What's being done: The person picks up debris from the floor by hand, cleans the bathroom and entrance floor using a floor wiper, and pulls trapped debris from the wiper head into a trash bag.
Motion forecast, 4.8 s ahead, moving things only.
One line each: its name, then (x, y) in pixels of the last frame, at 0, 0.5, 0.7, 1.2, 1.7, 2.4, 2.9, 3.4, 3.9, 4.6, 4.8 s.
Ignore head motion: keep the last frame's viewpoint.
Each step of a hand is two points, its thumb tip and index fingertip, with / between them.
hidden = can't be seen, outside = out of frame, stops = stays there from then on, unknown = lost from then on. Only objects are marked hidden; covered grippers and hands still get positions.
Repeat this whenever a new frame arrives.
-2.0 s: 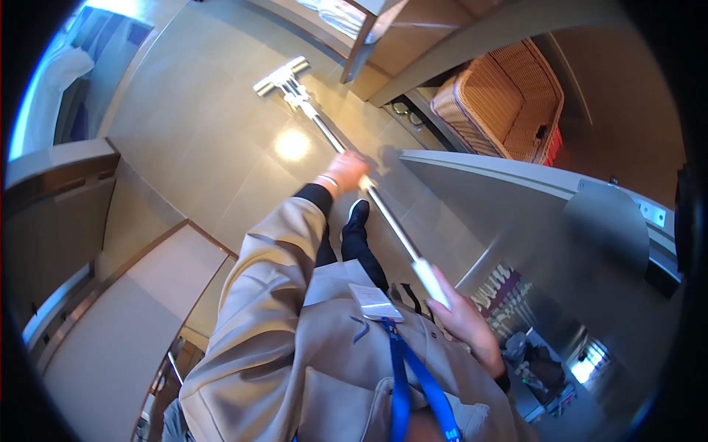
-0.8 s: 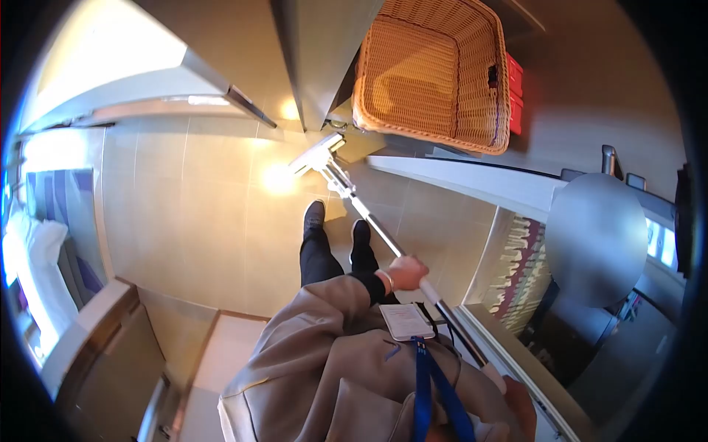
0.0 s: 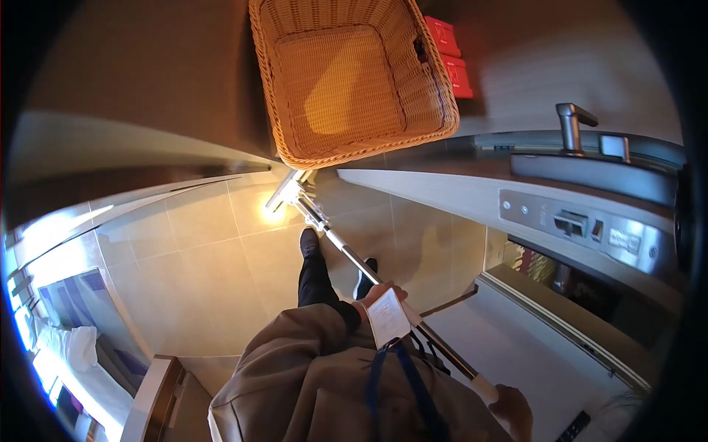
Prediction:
white floor wiper with metal pole: (354, 260) (371, 278) (401, 300) (233, 330) (307, 324) (314, 344) (312, 367) (425, 341) (462, 318) (450, 340) (455, 352)
left hand: (396, 306)/(397, 300) (416, 298)/(417, 292) (443, 311)/(443, 306) (268, 308)/(260, 304) (353, 300)/(348, 298) (341, 323)/(340, 319) (335, 350)/(332, 349) (449, 315)/(446, 313) (503, 294)/(497, 291) (475, 317)/(472, 314) (487, 329)/(483, 324)
right hand: (493, 405)/(495, 396) (523, 377)/(527, 367) (541, 366)/(543, 356) (361, 358)/(355, 344) (465, 340)/(462, 327) (446, 338)/(443, 330) (402, 344)/(399, 336) (527, 295)/(527, 288) (581, 279)/(581, 277) (550, 299)/(549, 295) (562, 317)/(561, 313)

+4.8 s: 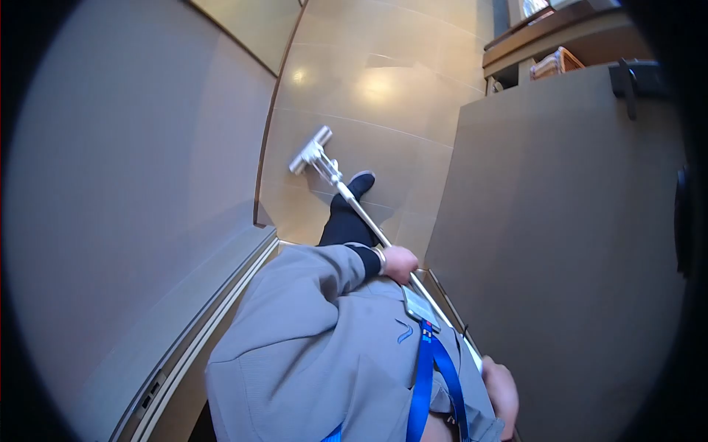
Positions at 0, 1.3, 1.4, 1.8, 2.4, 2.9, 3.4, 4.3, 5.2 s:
white floor wiper with metal pole: (374, 228) (380, 90) (374, 76) outside (356, 75) outside outside (353, 40) (261, 132)
left hand: (410, 275)/(412, 270) (393, 163)/(393, 165) (383, 119)/(388, 121) outside (357, 140)/(363, 145) outside (378, 43)/(387, 39) (379, 113)/(385, 110) (334, 190)/(332, 177)
right hand: (483, 377)/(491, 370) outside/(473, 435) (401, 426)/(434, 416) outside (441, 376)/(469, 352) outside (421, 68)/(454, 83) (436, 348)/(479, 269) (446, 440)/(433, 390)

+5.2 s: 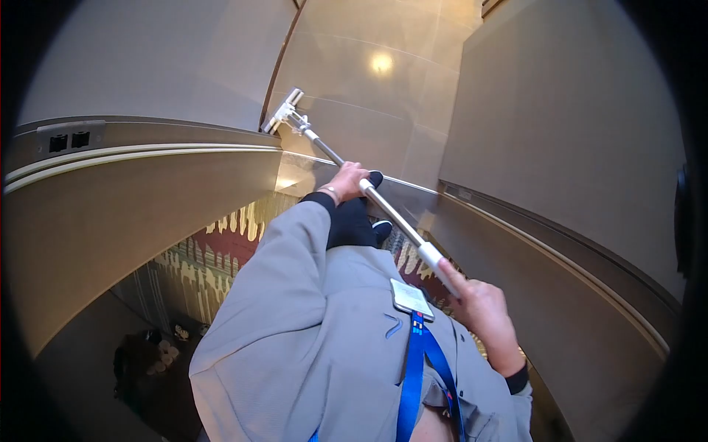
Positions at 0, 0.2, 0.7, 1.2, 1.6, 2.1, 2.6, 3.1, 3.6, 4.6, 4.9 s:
white floor wiper with metal pole: (338, 161) (380, 175) (393, 176) (455, 185) (463, 131) (479, 183) (513, 127) (478, 200) (427, 312) (432, 255) (477, 254)
left hand: (369, 192)/(366, 184) (415, 208)/(411, 200) (420, 198)/(421, 193) (478, 216)/(474, 211) (472, 179)/(472, 173) (466, 227)/(470, 222) (487, 159)/(489, 157) (446, 219)/(458, 213) (401, 316)/(405, 311) (405, 268)/(405, 263) (453, 265)/(455, 258)
right hand: (458, 297)/(446, 264) (513, 321)/(507, 285) (563, 305)/(568, 299) (593, 339)/(602, 336) (591, 312)/(595, 316) (561, 362)/(566, 367) (544, 292)/(547, 296) (452, 351)/(463, 360) outside outside outside

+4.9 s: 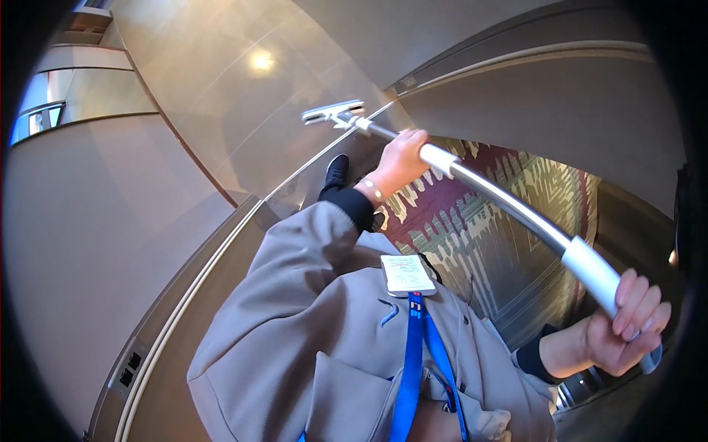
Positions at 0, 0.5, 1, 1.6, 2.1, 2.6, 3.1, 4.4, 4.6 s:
white floor wiper with metal pole: (404, 140) (350, 143) (311, 151) (369, 92) (381, 107) (395, 138) (415, 214) (614, 222) (631, 203)
thin pale scrap of debris: hidden hidden hidden hidden hidden hidden hidden (602, 345) (609, 322)
left hand: (429, 154)/(423, 147) (391, 163)/(389, 160) (354, 167)/(349, 163) (416, 115)/(409, 114) (445, 122)/(436, 120) (460, 169)/(448, 161) (454, 242)/(443, 233) (614, 229)/(611, 230) (630, 211)/(628, 209)
right hand: (647, 344)/(640, 326) (649, 212)/(634, 225) (548, 167)/(547, 184) (653, 173)/(659, 180) unknown

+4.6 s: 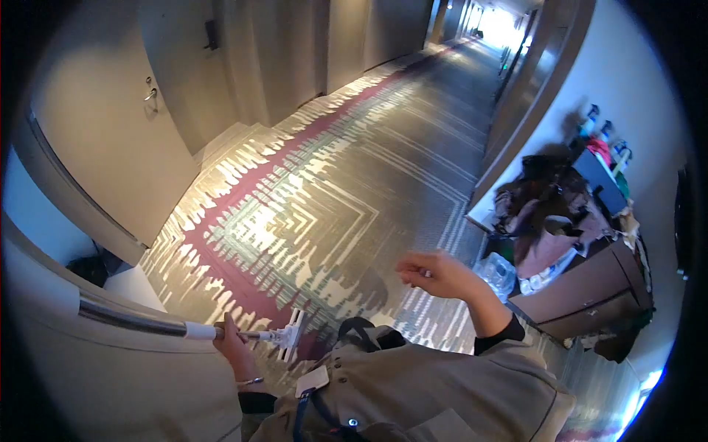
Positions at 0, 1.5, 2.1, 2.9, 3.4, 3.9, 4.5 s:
white floor wiper with metal pole: (219, 333) (54, 248) (56, 263) (58, 275) (55, 253) (51, 237) (53, 284)
thin pale scrap of debris: (427, 273) hidden hidden (120, 275) (98, 228) (90, 209) hidden
left hand: (229, 312)/(230, 324) (52, 245)/(55, 247) (43, 261)/(48, 263) (40, 256)/(41, 254) (38, 242)/(45, 242) (41, 231)/(43, 234) (23, 248)/(28, 252)
right hand: (409, 274)/(407, 268) (110, 178)/(111, 179) (110, 257)/(112, 260) (120, 277)/(121, 278) (95, 228)/(97, 228) (91, 207)/(93, 209) (104, 254)/(105, 259)

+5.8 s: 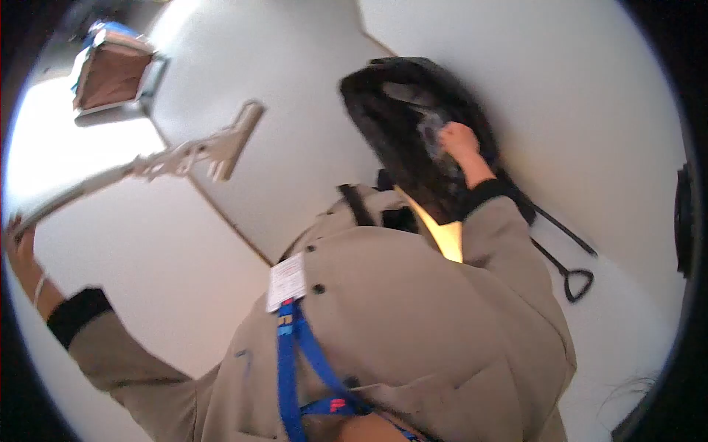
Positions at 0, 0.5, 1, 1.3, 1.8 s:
white floor wiper with metal pole: (69, 196) (89, 200) (47, 188) (34, 163) hidden
right hand: (443, 135)/(445, 138) (461, 133)/(460, 132) (479, 185)/(477, 187) (442, 45)/(452, 56) outside

